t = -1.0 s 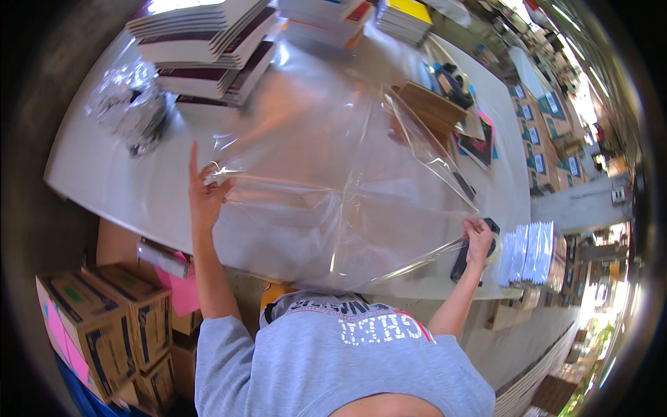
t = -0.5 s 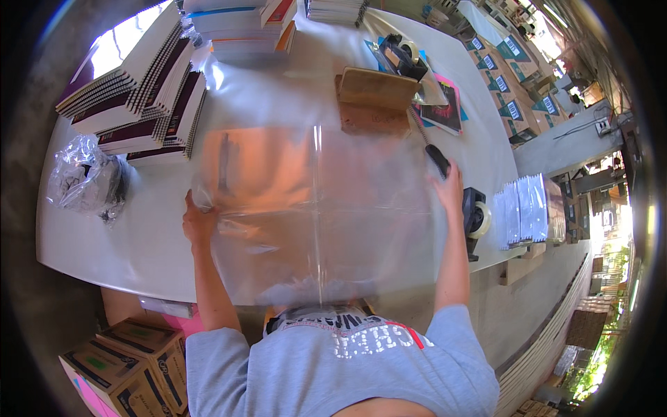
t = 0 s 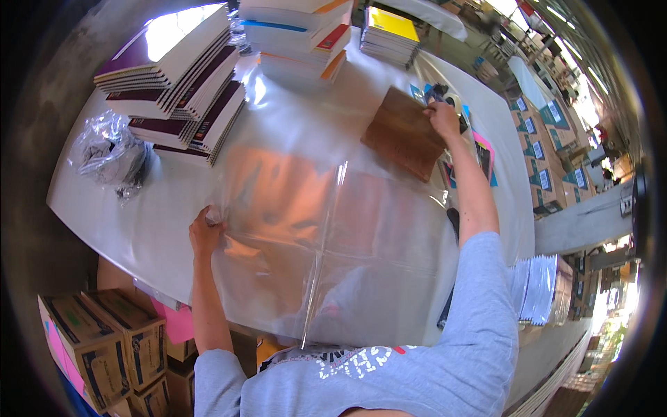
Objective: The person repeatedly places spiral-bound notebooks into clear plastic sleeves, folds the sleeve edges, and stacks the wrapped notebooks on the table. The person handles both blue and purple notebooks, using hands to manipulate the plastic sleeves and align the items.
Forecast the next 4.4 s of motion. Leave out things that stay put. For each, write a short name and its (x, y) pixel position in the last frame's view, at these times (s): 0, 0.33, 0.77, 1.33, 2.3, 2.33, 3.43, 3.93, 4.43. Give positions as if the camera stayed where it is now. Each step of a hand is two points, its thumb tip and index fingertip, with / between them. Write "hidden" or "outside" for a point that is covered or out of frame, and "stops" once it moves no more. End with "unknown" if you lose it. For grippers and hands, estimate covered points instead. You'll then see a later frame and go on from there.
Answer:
clear plastic sheet: (325, 248) (327, 243) (326, 245) (295, 265) (295, 265) (295, 265) (295, 265) (303, 264) (314, 246)
bundle of spiral notebooks with blue and purple covers: (164, 47) (164, 47) (164, 47) (170, 54) (345, 239) (349, 246) (331, 241) (332, 238) (327, 235)
brown folded cardboard stand: (404, 133) (406, 126) (405, 166) stops
left hand: (224, 225)/(209, 207) (228, 220)/(213, 203) (238, 214)/(218, 196) (180, 228)/(142, 209) (296, 283)/(258, 218) (303, 289)/(269, 226) (256, 235)/(231, 212) (235, 231)/(227, 184) (322, 258)/(337, 204)
right hand: (424, 111)/(427, 109) (428, 104)/(428, 101) (409, 141)/(404, 109) (200, 65)/(184, 44) (373, 284)/(402, 231) (374, 292)/(400, 241) (350, 250)/(354, 238) (350, 248)/(355, 235) (344, 245)/(356, 236)

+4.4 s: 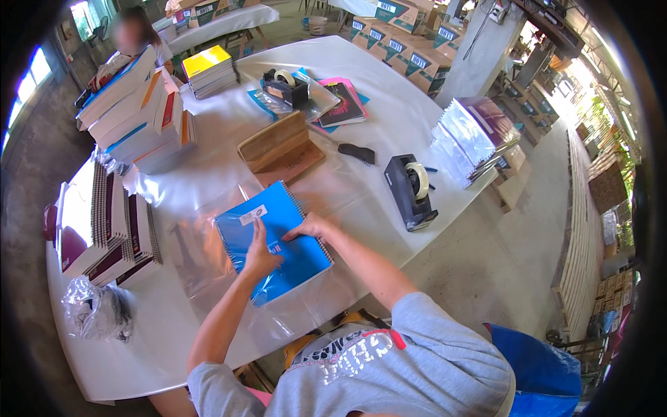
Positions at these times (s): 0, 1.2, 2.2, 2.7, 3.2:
clear plastic sheet: (266, 255) (282, 250) (307, 249) (292, 246) (293, 236)
bundle of spiral notebooks with blue and purple covers: (273, 242) (286, 246) (285, 243) stops
left hand: (279, 258)/(257, 215) (233, 184)/(223, 186) (275, 271)/(263, 235) (272, 262)/(291, 221) (278, 268)/(287, 232)
right hand: (289, 239)/(296, 226) (290, 248)/(319, 203) (351, 217)/(367, 206) (293, 257)/(288, 245) (319, 165)/(322, 147)

